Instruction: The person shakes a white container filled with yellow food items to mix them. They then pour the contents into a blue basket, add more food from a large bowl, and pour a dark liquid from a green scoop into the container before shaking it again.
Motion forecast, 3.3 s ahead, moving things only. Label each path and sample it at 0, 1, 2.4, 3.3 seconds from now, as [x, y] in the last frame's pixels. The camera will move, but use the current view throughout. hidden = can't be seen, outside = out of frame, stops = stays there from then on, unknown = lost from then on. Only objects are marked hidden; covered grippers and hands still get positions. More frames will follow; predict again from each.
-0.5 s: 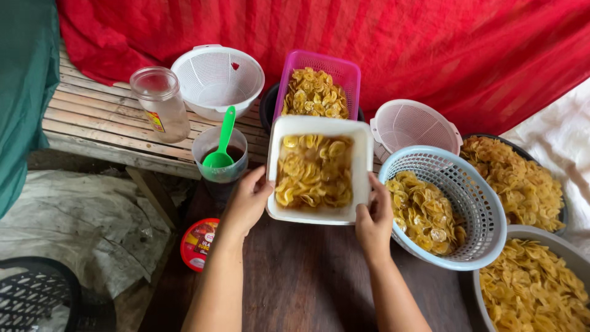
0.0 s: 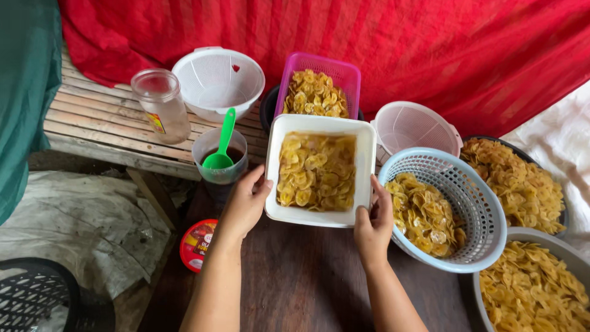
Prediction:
white square container of yellow chips: [320, 172] [322, 175] [322, 171] [316, 185]

